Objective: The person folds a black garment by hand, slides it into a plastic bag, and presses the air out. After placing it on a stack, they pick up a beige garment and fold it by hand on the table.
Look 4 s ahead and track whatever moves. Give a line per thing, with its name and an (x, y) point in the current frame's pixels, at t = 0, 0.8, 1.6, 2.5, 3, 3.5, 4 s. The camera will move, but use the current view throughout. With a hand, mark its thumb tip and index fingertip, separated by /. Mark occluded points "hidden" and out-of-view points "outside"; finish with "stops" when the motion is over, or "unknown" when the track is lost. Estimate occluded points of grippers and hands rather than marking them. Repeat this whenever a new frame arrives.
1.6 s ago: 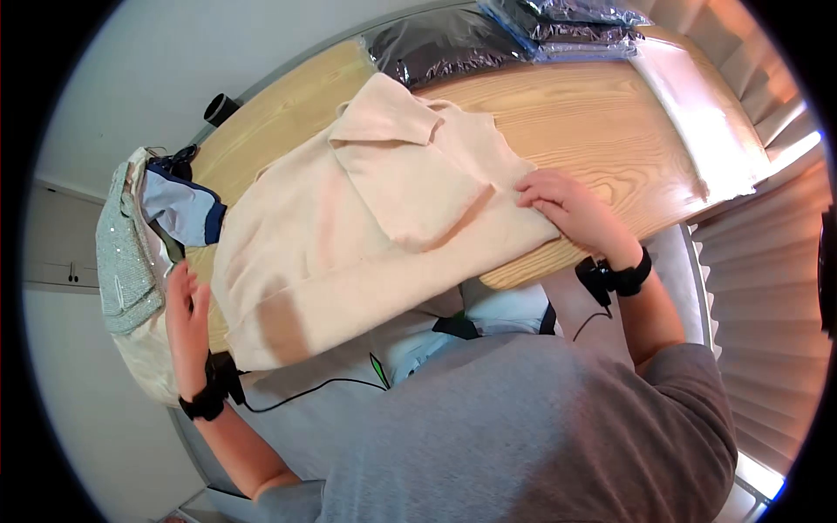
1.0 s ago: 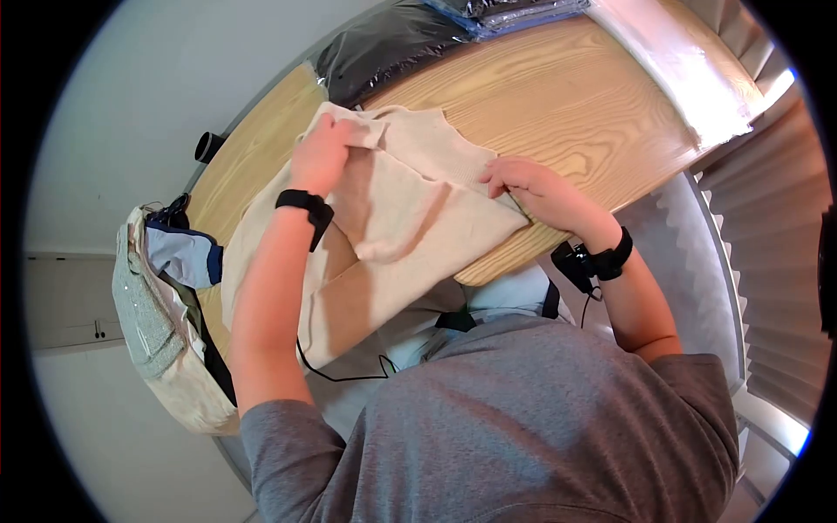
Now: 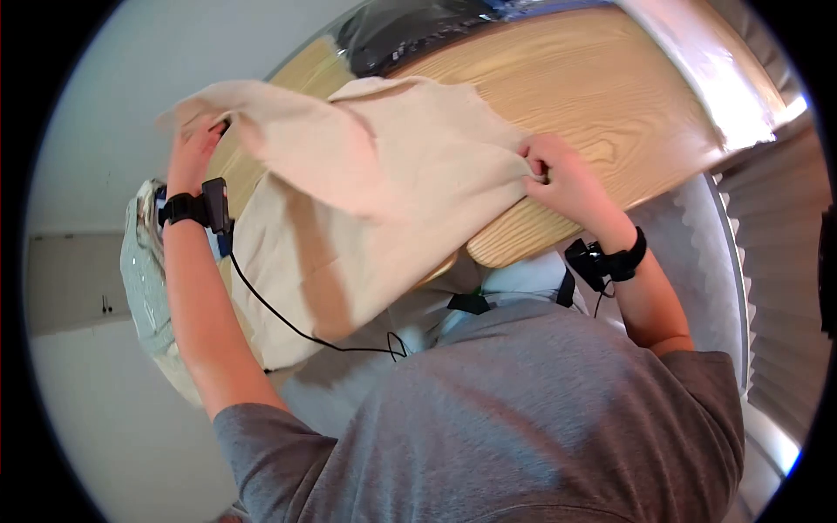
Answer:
beige sweater: (373, 209) (341, 236) (363, 196) (387, 191) (366, 209) (322, 250) (327, 246)
left hand: (198, 119)/(197, 116) (259, 320)/(259, 323) (262, 144)/(270, 121) (292, 114)/(297, 101) (238, 311)/(235, 312) (244, 350)/(243, 346) (274, 354)/(270, 355)
right hand: (530, 176)/(550, 168) (510, 168)/(523, 158) (537, 142)/(527, 142) (522, 179)/(528, 161) (524, 175)/(524, 161) (532, 164)/(527, 154) (533, 161)/(529, 154)

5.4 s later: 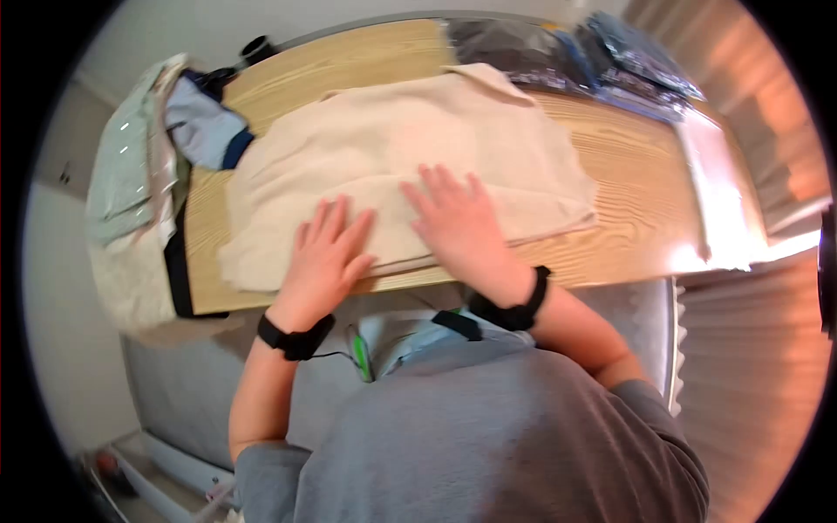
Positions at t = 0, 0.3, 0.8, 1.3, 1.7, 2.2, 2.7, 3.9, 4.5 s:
beige sweater: (405, 170) (421, 179) (406, 155) (371, 183) (395, 163) (395, 193) (432, 196) (472, 183) (485, 199)
left hand: (358, 253)/(354, 205) (295, 261)/(280, 225) (202, 183)/(197, 152) (266, 147)/(268, 127) (259, 148)/(259, 137) (248, 198)/(253, 193) (302, 140)/(321, 126) (468, 479)/(503, 475) (316, 497)/(318, 467)
right hand: (428, 217)/(419, 181) (535, 213)/(546, 178) (524, 67)/(518, 55) (399, 86)/(402, 79) outside (553, 107)/(557, 109) (522, 112)/(522, 111) (548, 114)/(541, 112) (547, 116)/(541, 114)

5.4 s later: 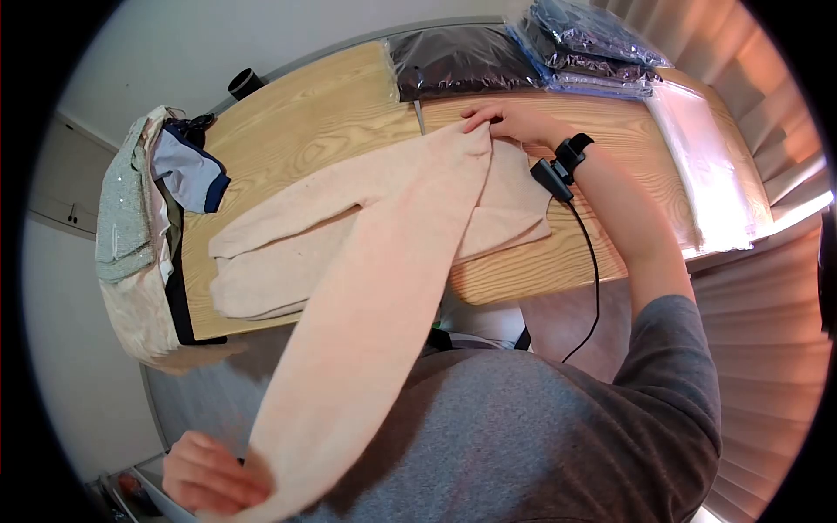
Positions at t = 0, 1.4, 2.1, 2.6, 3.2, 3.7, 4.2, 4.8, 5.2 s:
beige sweater: (386, 229) (347, 232) (344, 230) (353, 237) (364, 238) (335, 259) (343, 267) (342, 269) (324, 273)
left hand: (234, 494)/(237, 495) (198, 249)/(203, 248) (211, 251)/(200, 235) (263, 287)/(247, 254) (275, 291)/(257, 260) (261, 306)/(251, 283) (246, 319)/(270, 314) (247, 306)/(260, 294) (221, 302)/(239, 311)
right hand: (491, 134)/(468, 131) (478, 124)/(490, 130) (480, 126)/(491, 122) (419, 232)/(416, 199) (478, 156)/(481, 126) (334, 259)/(320, 227) unknown

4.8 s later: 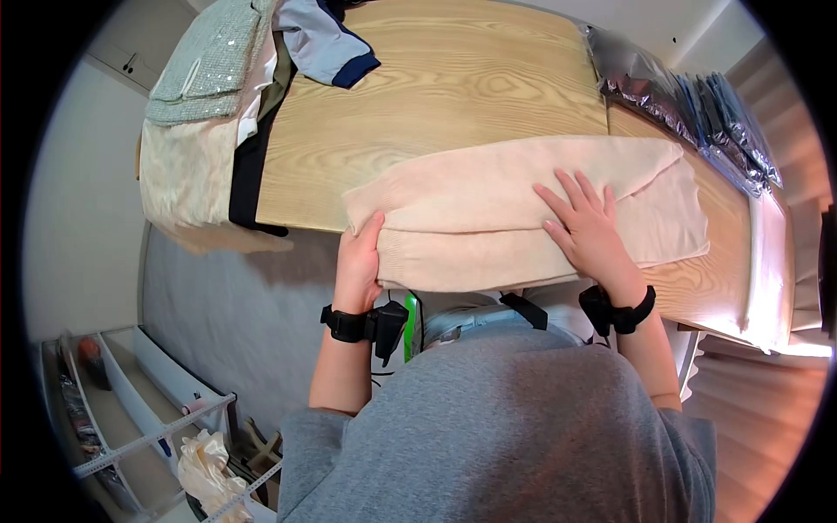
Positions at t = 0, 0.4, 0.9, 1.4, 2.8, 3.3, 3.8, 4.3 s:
left hand: (379, 206)/(390, 199) (358, 187)/(371, 208) (370, 206)/(379, 189) (377, 230)/(389, 219) (381, 236)/(396, 236) (364, 228)/(385, 223) (379, 235)/(393, 233) (366, 247)/(382, 230)
right hand: (549, 221)/(542, 185) (416, 246)/(416, 182) (492, 120)/(468, 120) (484, 121)/(463, 124) (418, 232)/(414, 213) (425, 242)/(419, 219) (430, 206)/(413, 157) (439, 247)/(431, 194)

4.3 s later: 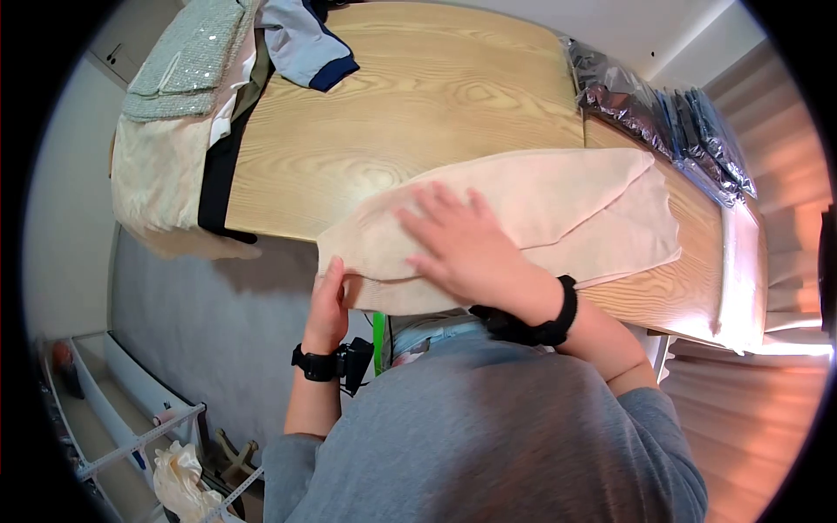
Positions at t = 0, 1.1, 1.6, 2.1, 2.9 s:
beige sweater: (510, 225) (585, 219) (603, 222) (605, 223) (576, 219)
left hand: (339, 257)/(355, 239) (515, 164)/(515, 160) (603, 204)/(566, 169) (542, 225)/(562, 185) (499, 141)/(494, 148)
right hand: (414, 258)/(407, 204) (537, 220)/(525, 190) (619, 182)/(585, 187) (595, 207)/(585, 190) (582, 213)/(604, 172)

